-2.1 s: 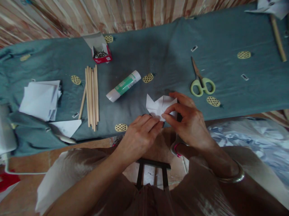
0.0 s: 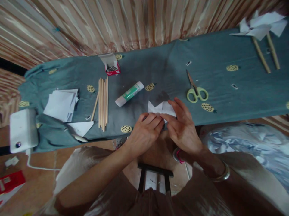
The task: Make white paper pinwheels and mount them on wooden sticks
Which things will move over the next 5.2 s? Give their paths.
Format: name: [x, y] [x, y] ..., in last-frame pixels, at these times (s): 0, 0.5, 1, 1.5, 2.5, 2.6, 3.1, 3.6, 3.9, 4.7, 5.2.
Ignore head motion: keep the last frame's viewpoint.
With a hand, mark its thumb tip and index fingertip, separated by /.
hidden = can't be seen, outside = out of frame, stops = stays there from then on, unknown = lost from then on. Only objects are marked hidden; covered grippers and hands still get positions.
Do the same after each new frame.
right hand: [169, 122]/[159, 118] [175, 114]/[172, 109] [171, 117]/[167, 114] [171, 117]/[167, 114] [171, 118]/[165, 115] [171, 118]/[165, 115] [171, 118]/[164, 116] [170, 118]/[164, 116] [173, 116]/[169, 110] [177, 113]/[174, 108] [170, 122]/[161, 117]

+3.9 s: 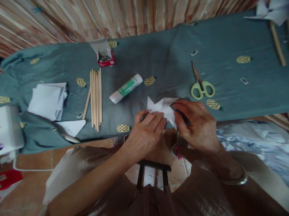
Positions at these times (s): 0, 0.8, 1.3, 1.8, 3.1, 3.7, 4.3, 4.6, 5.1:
white paper pinwheel: [163, 110] [163, 110] [162, 110] [161, 110] [159, 110] [153, 115] [153, 116] [153, 114] [161, 115]
left hand: [162, 130]/[166, 121] [162, 126]/[170, 117] [163, 126]/[168, 120] [160, 134]/[167, 121] [149, 107]/[157, 112] [159, 121]/[153, 109] [159, 120]/[151, 109] [159, 118]/[152, 108] [165, 120]/[157, 105]
right hand: [176, 115]/[171, 108] [180, 112]/[176, 105] [172, 121]/[162, 115] [170, 121]/[160, 115] [164, 116]/[158, 115] [160, 132]/[151, 120] [157, 135]/[149, 121] [160, 136]/[152, 120] [162, 119]/[170, 89]

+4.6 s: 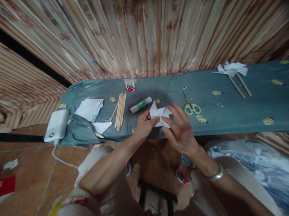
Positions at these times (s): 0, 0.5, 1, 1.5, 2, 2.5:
white paper pinwheel: [160, 116] [164, 119] [166, 120] [166, 121] [166, 122] [162, 114]
left hand: [163, 118]/[159, 113] [167, 120]/[162, 113] [166, 123]/[164, 113] [166, 124]/[165, 114] [168, 125]/[166, 115] [164, 117]/[160, 110]
right hand: [164, 128]/[159, 119] [165, 119]/[170, 106] [165, 122]/[170, 106] [166, 122]/[167, 111] [166, 124]/[167, 114] [176, 108]/[173, 105]

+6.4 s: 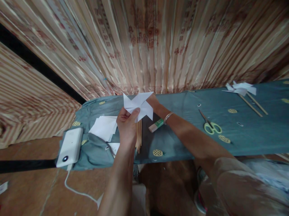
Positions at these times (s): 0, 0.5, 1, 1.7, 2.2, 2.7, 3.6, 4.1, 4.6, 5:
white paper pinwheel: [139, 106] [139, 106] [136, 106] [133, 105] [137, 107] [166, 117] [175, 120] [177, 122] [188, 126] [191, 129]
left hand: [141, 108]/[135, 103] [142, 108]/[137, 104] [138, 107]/[132, 102] [135, 107]/[129, 100] [140, 109]/[135, 105] [167, 119]/[162, 113] [175, 123]/[171, 117] [178, 124]/[173, 119] [189, 129]/[185, 123] [194, 131]/[187, 125]

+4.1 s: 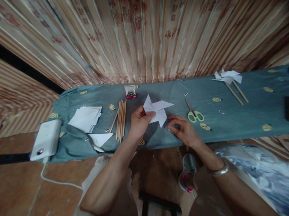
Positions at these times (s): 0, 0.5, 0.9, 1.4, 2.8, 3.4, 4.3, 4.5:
white paper pinwheel: [157, 111] [167, 115] [169, 118] [169, 118] [169, 119] [168, 120] [173, 126] [174, 127]
left hand: [157, 113]/[153, 108] [168, 118]/[165, 112] [171, 120]/[167, 114] [172, 121]/[167, 115] [172, 122]/[168, 114] [173, 123]/[168, 115] [179, 128]/[171, 122] [180, 130]/[172, 123]
right hand: [169, 126]/[169, 128] [174, 124]/[173, 126] [173, 123]/[172, 124] [173, 123]/[172, 124] [172, 123]/[172, 125] [170, 124]/[171, 125] [176, 130]/[175, 123] [178, 132]/[176, 125]

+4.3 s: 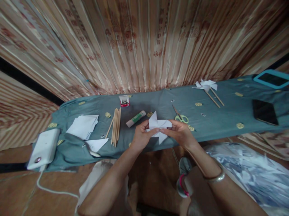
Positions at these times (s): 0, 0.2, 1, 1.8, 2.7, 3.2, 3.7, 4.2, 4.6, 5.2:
left hand: [163, 129]/[158, 125] [164, 130]/[159, 126] [162, 131]/[159, 129] [162, 133]/[159, 132] [161, 133]/[158, 131] [161, 132]/[157, 128] [162, 133]/[158, 129] [161, 131]/[156, 127] stops
right hand: [161, 130]/[161, 125] [162, 132]/[161, 127] [160, 133]/[159, 128] [159, 134]/[160, 131] [159, 133]/[159, 130] [158, 133]/[157, 129] [159, 133]/[156, 130] [157, 133]/[154, 128] stops

